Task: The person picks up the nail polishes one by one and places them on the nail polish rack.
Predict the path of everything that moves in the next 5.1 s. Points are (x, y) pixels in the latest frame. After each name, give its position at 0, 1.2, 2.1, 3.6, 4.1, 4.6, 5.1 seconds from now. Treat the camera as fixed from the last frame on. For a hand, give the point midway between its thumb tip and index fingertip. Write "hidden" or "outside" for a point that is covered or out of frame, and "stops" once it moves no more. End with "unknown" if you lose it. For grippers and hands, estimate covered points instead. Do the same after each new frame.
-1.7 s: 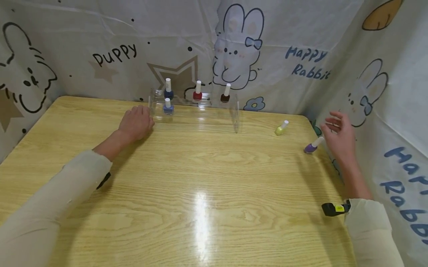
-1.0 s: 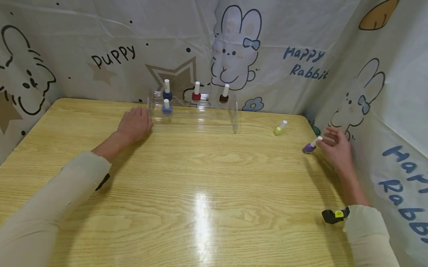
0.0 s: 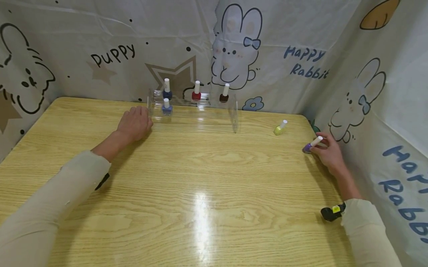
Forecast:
purple nail polish bottle: (312, 145) (313, 144) (307, 126) (249, 105) (229, 100) (213, 100) (208, 99)
right hand: (311, 141) (310, 140) (305, 122) (249, 102) (229, 99) (213, 98) (208, 97)

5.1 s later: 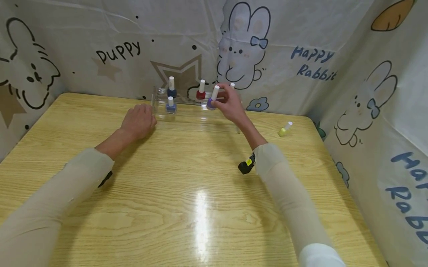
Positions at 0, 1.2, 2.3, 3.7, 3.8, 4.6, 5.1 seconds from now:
purple nail polish bottle: (213, 99) (200, 103) stops
right hand: (213, 96) (200, 101) (200, 102) (201, 103) (201, 103) (211, 103) (235, 101)

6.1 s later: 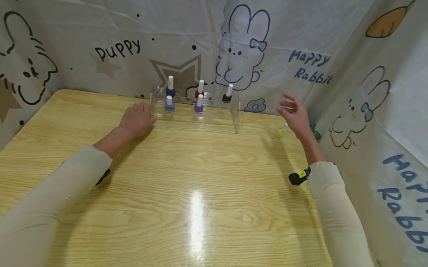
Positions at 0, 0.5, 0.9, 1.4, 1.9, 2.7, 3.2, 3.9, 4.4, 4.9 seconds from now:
yellow nail polish bottle: (282, 131) (282, 131) (282, 131) (282, 131) (282, 131) (281, 131) (283, 127) (279, 115) (263, 106) (247, 103)
right hand: (278, 102) (285, 106) (284, 111) (277, 117) (277, 120) (279, 130) (283, 125) (278, 113) (263, 105) (247, 102)

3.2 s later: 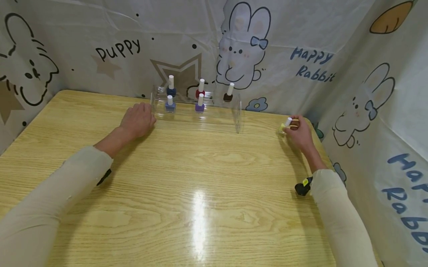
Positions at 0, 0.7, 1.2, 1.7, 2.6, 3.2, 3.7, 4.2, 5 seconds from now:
yellow nail polish bottle: (285, 126) (280, 114) (264, 105) (248, 102) (233, 103) (229, 105) stops
right hand: (285, 124) (280, 112) (264, 104) (248, 101) (233, 101) (230, 104) (229, 105) stops

